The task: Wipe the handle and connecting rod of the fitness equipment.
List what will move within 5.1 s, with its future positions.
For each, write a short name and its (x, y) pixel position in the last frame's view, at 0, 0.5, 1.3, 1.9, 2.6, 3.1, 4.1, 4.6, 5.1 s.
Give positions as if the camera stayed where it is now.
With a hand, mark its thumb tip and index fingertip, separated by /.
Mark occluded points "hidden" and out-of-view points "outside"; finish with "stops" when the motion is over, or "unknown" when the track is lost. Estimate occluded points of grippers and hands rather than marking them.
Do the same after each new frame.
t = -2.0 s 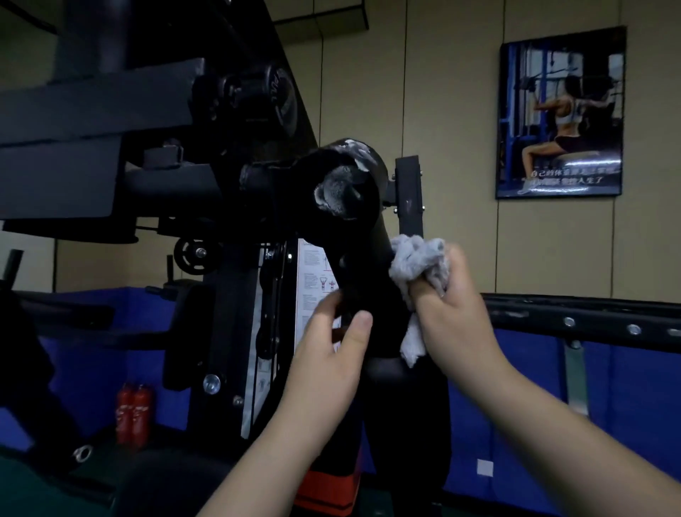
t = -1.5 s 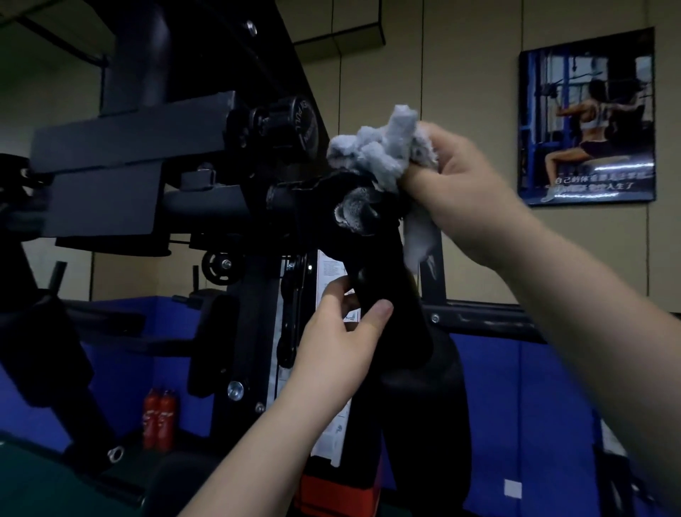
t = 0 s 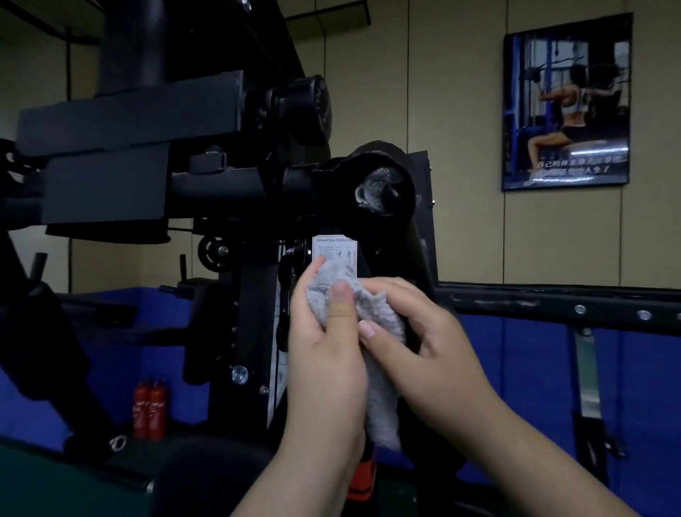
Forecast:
light gray cleaning cloth: (362, 320) (403, 217) (382, 308) (371, 273) (380, 161) (442, 172) (425, 289) (423, 290) (564, 409)
left hand: (344, 276)/(334, 249) (401, 230)/(390, 198) (385, 291)/(382, 296) (350, 245)/(349, 232) (382, 150)/(374, 130) (432, 167)/(419, 169) (428, 290)/(438, 273) (419, 287)/(427, 273) (559, 418)/(587, 386)
right hand: (354, 317)/(336, 291) (403, 271)/(396, 241) (427, 279)/(405, 246) (419, 279)/(399, 253) (413, 284)/(407, 247) (409, 285)/(406, 257) (413, 386)/(432, 292) (409, 381)/(434, 296) (552, 437)/(549, 399)

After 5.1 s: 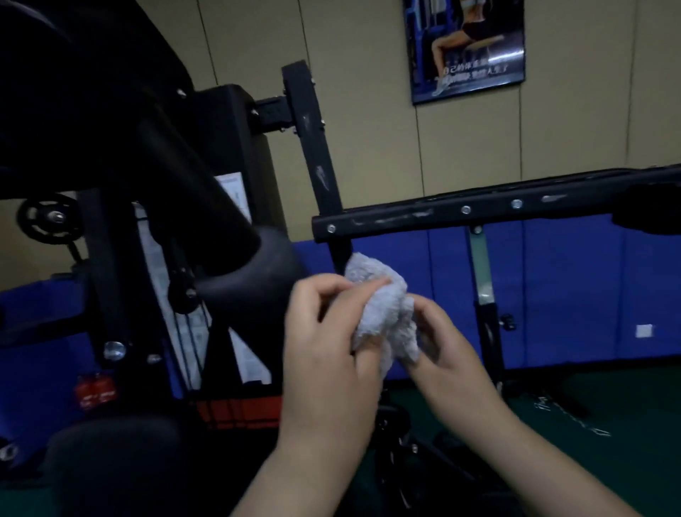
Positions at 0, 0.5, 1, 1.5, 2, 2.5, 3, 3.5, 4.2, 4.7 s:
light gray cleaning cloth: (383, 307) (537, 371) (497, 352) (431, 332) (416, 295) (392, 276) (368, 250) (356, 209) (337, 209) (334, 218)
left hand: (368, 318)/(389, 279) (488, 320)/(500, 329) (473, 344)/(475, 344) (412, 316)/(419, 314) (406, 292)/(400, 283) (378, 270)/(382, 268) (357, 247)/(355, 242) (324, 221)/(312, 215) (322, 229)/(312, 221) (320, 232)/(310, 224)
right hand: (384, 336)/(380, 300) (533, 340)/(529, 331) (482, 329)/(477, 319) (441, 312)/(434, 297) (410, 290)/(414, 285) (395, 274)/(392, 266) (372, 268)/(367, 243) (363, 214)/(353, 204) (340, 210)/(327, 207) (328, 221)/(326, 211)

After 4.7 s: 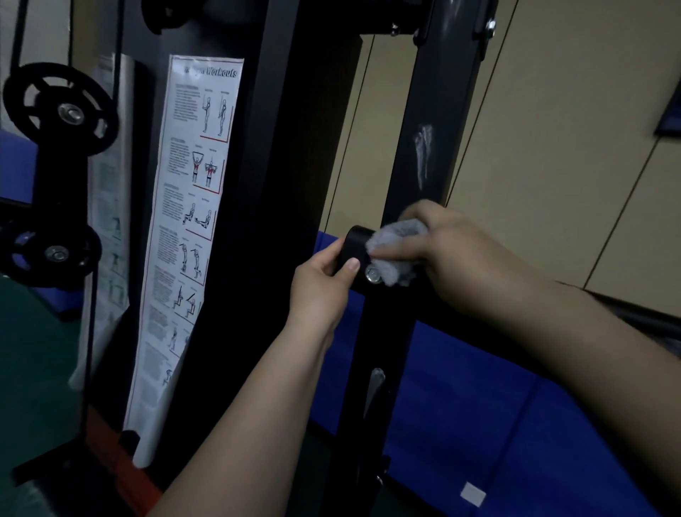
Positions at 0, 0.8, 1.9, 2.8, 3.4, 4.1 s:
light gray cleaning cloth: (394, 249) (516, 318) (423, 135) (427, 110) (454, 4) (438, 10)
left hand: (354, 263)/(347, 236) (386, 243)/(345, 215) (408, 217)/(378, 192) (419, 186)/(386, 178) (413, 179)/(391, 173) (415, 181)/(394, 171)
right hand: (370, 249)/(386, 225) (526, 367)/(489, 345) (436, 158)/(411, 138) (435, 125)/(417, 108) (459, 15)/outside (439, 21)/outside

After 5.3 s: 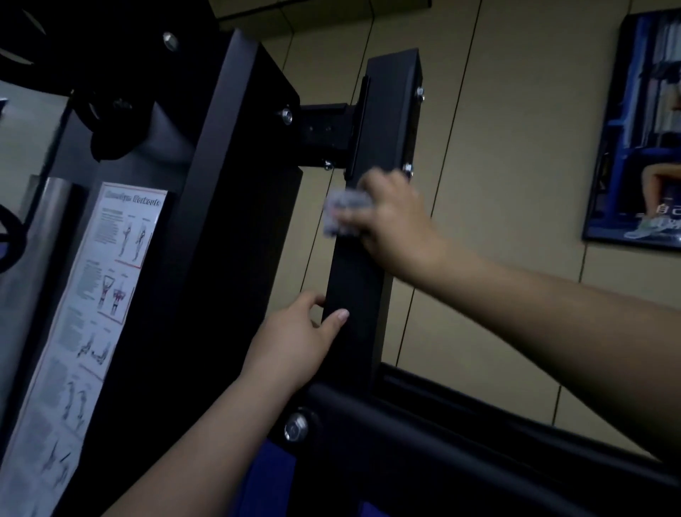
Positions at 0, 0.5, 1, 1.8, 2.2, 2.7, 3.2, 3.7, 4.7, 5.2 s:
light gray cleaning cloth: (346, 212) (337, 355) (350, 317) (337, 348) (404, 358) (447, 470) outside outside outside outside
left hand: (343, 305)/(330, 300) (294, 356)/(300, 359) (290, 355)/(297, 358) (290, 355)/(296, 355) (293, 357)/(297, 354) (320, 392)/(323, 358) (319, 393)/(325, 358) (361, 421)/(357, 380) (427, 436)/(409, 413) (431, 439)/(410, 412)
right hand: (347, 225)/(329, 207) (342, 390)/(324, 367) (364, 325)/(344, 317) (339, 361)/(336, 351) (389, 346)/(363, 339) outside/(428, 497) outside outside outside outside

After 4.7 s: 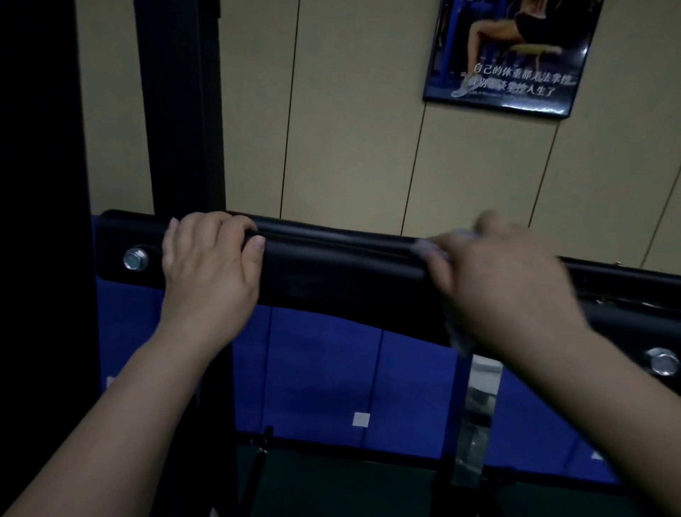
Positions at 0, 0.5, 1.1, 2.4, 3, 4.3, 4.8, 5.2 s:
light gray cleaning cloth: (447, 256) (397, 266) (509, 267) outside outside outside outside outside
left hand: (252, 236)/(245, 231) (254, 237)/(246, 230) (297, 253)/(290, 236) (540, 294)/(500, 276) (534, 293)/(494, 271) outside outside outside
right hand: (422, 236)/(434, 232) (398, 294)/(370, 256) (495, 265)/(469, 229) outside/(679, 265) outside outside outside outside

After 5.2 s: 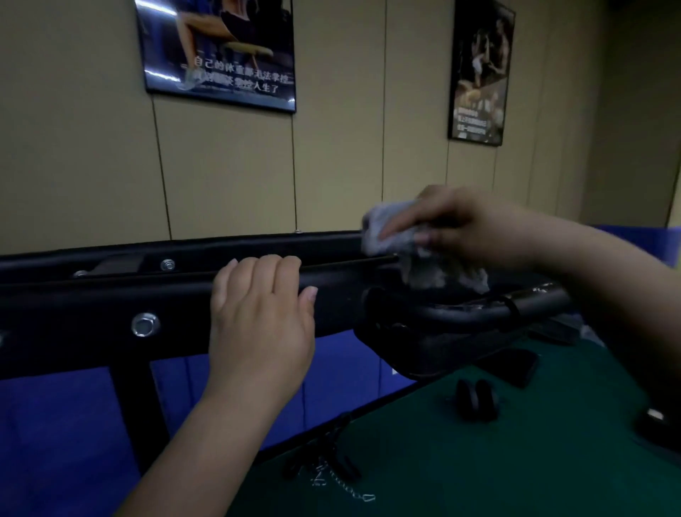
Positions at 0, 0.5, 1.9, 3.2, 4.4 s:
light gray cleaning cloth: (404, 240) (392, 264) (502, 298) (559, 273) (539, 318)
left hand: (303, 287)/(288, 270) (302, 283)/(287, 266) (345, 296)/(328, 262) (474, 309)/(436, 319) (471, 310)/(435, 316)
right hand: (406, 238)/(379, 244) (406, 274)/(379, 292) (522, 312)/(488, 310) (558, 308)/(532, 271) (534, 372)/(510, 313)

